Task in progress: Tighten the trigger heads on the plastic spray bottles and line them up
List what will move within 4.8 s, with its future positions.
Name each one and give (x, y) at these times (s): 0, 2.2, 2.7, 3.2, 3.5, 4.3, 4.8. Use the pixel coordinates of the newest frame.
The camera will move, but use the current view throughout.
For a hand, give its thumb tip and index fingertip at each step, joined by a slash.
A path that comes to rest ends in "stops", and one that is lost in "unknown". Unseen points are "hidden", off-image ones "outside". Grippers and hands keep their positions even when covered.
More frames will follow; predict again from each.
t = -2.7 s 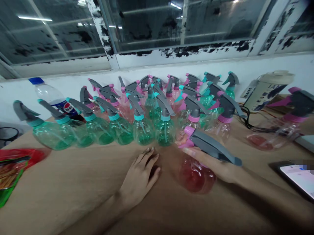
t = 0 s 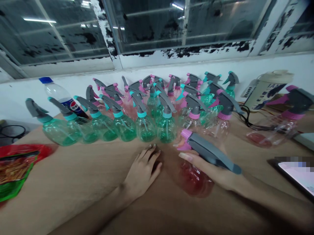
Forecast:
pink spray bottle with grey trigger head: (198, 166) (248, 122) stops
pink spray bottle with grey trigger head: (280, 124) (280, 124) (275, 122) outside (220, 163) (195, 162) (195, 160)
right hand: (181, 156)/(181, 152) (283, 126)/(289, 120) (270, 118)/(279, 115) outside (222, 177)/(215, 155) (190, 176)/(184, 142) (191, 154)/(183, 149)

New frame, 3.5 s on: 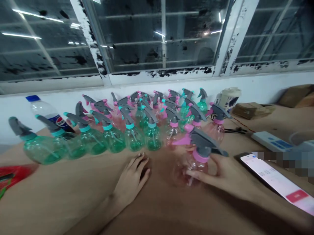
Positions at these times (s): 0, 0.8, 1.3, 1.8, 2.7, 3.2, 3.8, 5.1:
pink spray bottle with grey trigger head: (195, 162) (176, 164) (177, 162) (180, 163) (178, 162) stops
right hand: (194, 171)/(189, 155) (171, 174)/(165, 147) (171, 157)/(165, 153) (171, 159)/(170, 155) (169, 154)/(171, 154) (165, 146)/(167, 148) (166, 148)/(164, 148) (164, 148)/(163, 146)

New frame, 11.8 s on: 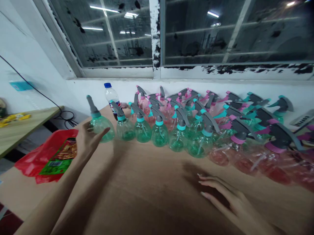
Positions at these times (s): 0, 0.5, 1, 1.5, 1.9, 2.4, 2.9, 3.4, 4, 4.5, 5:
green spray bottle with grey trigger head: (100, 123) (181, 169) (259, 187) (283, 191) (274, 186) (276, 185) (265, 183) (270, 185) (267, 185) (272, 184) (267, 186)
left hand: (108, 128)/(98, 125) (189, 190)/(177, 156) (266, 213)/(246, 175) (218, 192)/(219, 173) (207, 183)/(209, 168) (208, 182)/(210, 170) (208, 185)/(212, 173) (210, 186)/(213, 174) (213, 188)/(214, 178) (213, 189)/(213, 178) (213, 191)/(212, 178)
right hand: (208, 196)/(200, 184) (223, 195)/(225, 155) (255, 177)/(254, 157) (270, 182)/(257, 162) (264, 170)/(252, 160) (261, 168)/(265, 173) (249, 169)/(242, 159) (255, 168)/(259, 176) (251, 170)/(242, 158) (259, 167)/(255, 167) (250, 170)/(243, 157)

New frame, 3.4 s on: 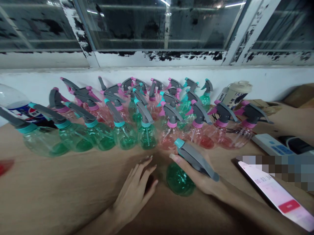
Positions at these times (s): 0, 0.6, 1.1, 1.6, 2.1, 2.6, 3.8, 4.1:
green spray bottle with grey trigger head: (183, 170) (182, 170) (182, 169) (183, 170) (183, 170) (185, 175) (186, 177) (185, 185)
left hand: (155, 181)/(157, 168) (156, 183)/(158, 172) (157, 183)/(158, 171) (158, 185)/(158, 171) (157, 183)/(158, 168) (157, 184)/(158, 169) (156, 184)/(158, 169) (161, 194)/(161, 171)
right hand: (173, 157)/(177, 163) (173, 159)/(167, 149) (174, 156)/(174, 156) (173, 159)/(169, 148) (173, 159)/(168, 148) (176, 159)/(178, 161) (174, 161)/(179, 164) (171, 171)/(170, 160)

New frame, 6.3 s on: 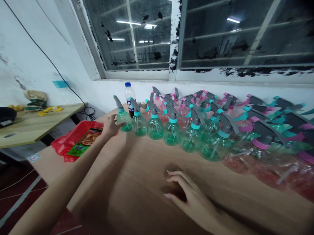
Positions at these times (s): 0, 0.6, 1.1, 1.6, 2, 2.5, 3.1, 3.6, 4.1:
green spray bottle with grey trigger head: (139, 121) (139, 121) (139, 120) (153, 150) (227, 189) (286, 210) (297, 207) (308, 213) (293, 209)
right hand: (171, 195)/(169, 184) (177, 207)/(174, 191) (197, 230)/(193, 211) (222, 223)/(217, 206) (266, 230)/(264, 164) (280, 188)/(274, 167) (272, 186)/(259, 169) (279, 183)/(269, 175) (274, 187)/(266, 183)

